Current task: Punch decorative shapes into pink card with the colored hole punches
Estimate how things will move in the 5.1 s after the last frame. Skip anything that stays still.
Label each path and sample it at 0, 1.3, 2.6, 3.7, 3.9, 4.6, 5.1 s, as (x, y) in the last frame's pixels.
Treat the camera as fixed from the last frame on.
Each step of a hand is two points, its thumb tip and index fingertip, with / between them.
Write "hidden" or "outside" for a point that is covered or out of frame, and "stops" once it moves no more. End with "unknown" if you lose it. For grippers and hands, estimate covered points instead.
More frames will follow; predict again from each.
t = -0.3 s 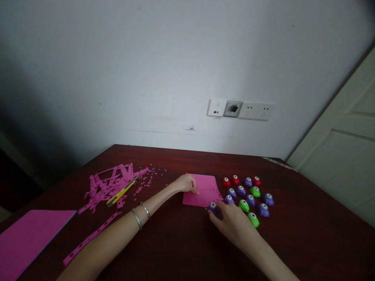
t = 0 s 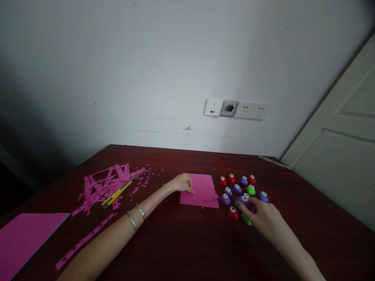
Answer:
purple hole punch: (246, 200) (260, 214) stops
small pink card with punched border: (203, 194) (201, 182) (202, 182) (203, 184) (203, 183) (204, 182) (202, 185)
left hand: (196, 194)/(191, 191) (190, 174)/(188, 174) (191, 174)/(190, 175) (193, 176)/(191, 176) (193, 176)/(191, 176) (193, 179)/(191, 179) (199, 181)/(200, 180)
right hand: (239, 202)/(246, 212) (251, 203)/(253, 210) (212, 195)/(213, 196) (212, 197)/(213, 197) (212, 197)/(210, 194) (214, 187)/(216, 194) (212, 188)/(214, 198)

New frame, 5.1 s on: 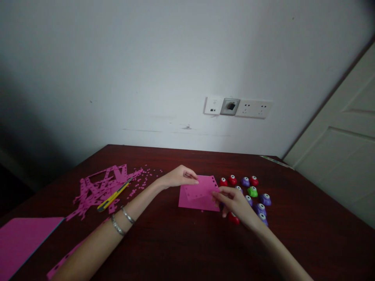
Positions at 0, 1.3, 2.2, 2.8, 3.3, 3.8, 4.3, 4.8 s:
small pink card with punched border: (201, 188) (199, 190) (201, 192) (199, 196) (203, 195) (204, 199) (201, 202) (199, 197)
left hand: (198, 184)/(199, 182) (199, 183)/(200, 180) (198, 177)/(200, 174) (205, 178)/(206, 180) (205, 181)/(206, 181) (204, 183)/(205, 184) (204, 184)/(205, 185) (202, 180)/(203, 182)
right hand: (211, 192)/(214, 201) (208, 198)/(212, 207) (213, 189)/(214, 194) (207, 182)/(208, 184) (206, 182)/(207, 185) (206, 184)/(206, 188) stops

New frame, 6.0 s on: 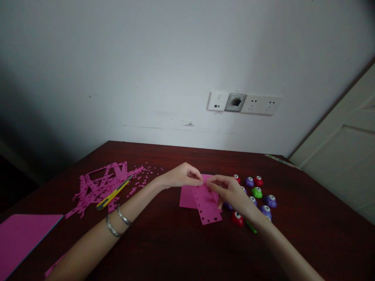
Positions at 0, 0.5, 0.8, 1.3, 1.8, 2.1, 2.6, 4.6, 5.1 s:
left hand: (204, 186)/(205, 185) (205, 185)/(205, 186) (204, 186)/(206, 187) (203, 187)/(206, 189) (203, 187)/(206, 188) (204, 186)/(207, 187) (204, 183)/(205, 181) (143, 166)/(143, 167) (200, 183)/(200, 184)
right hand: (205, 184)/(205, 188) (204, 187)/(205, 190) (205, 186)/(206, 190) (203, 186)/(206, 191) (204, 186)/(206, 191) (204, 185)/(205, 190) (206, 184)/(207, 185) (208, 192)/(210, 189) (208, 189)/(210, 190)

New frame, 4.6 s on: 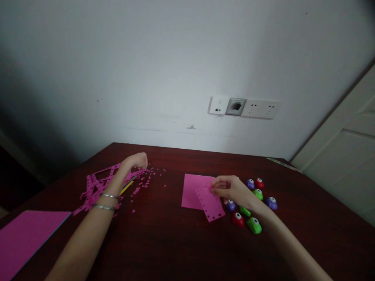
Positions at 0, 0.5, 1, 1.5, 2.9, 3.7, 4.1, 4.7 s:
small pink card with punched border: (210, 203) (211, 203) (213, 204) (215, 206) (206, 183) (205, 174) (207, 167) (206, 166)
left hand: (147, 167)/(147, 168) (202, 183)/(202, 184) (203, 186)/(204, 186) (204, 188)/(206, 188) (202, 181)/(202, 184) (194, 173)/(196, 172) (196, 169)/(195, 173) (193, 166)/(193, 168)
right hand: (210, 192)/(211, 190) (209, 189)/(211, 190) (210, 186)/(210, 190) (209, 187)/(210, 193) (221, 172)/(217, 169) (219, 175)/(217, 174) (220, 173)/(220, 172) (220, 173)/(219, 172)

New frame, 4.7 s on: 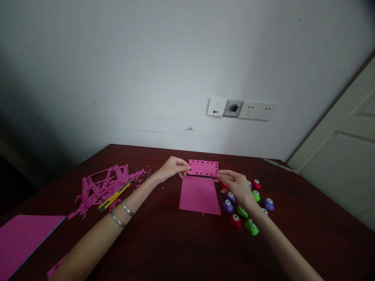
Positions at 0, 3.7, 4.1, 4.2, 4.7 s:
plain pink sheet: (22, 241) (22, 241) (1, 261) (5, 255) (147, 179)
right hand: (217, 175)/(217, 173) (35, 235)/(53, 217) (40, 227)/(44, 223) (45, 220)/(51, 219) (174, 176)/(175, 175)

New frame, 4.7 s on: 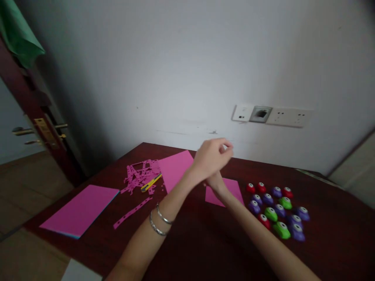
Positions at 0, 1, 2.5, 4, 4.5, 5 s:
plain pink sheet: (178, 171) (228, 194) (218, 194) (220, 195) (221, 193) (220, 187)
small stack of pink-topped paper: (225, 193) (225, 193) (225, 193) (222, 192) (222, 190) (221, 183)
bunch of colored hole punches: (275, 208) (275, 208) (234, 165) (227, 162) stops
left hand: (229, 151)/(232, 151) (247, 193)/(241, 176) (232, 174)/(232, 161) (215, 188)/(211, 178) (215, 186)/(211, 178) (215, 174)/(216, 169)
right hand: (204, 169)/(203, 170) (275, 206)/(280, 190) (233, 174)/(240, 156) (223, 186)/(224, 178) (222, 186)/(225, 179) (224, 180)/(229, 168)

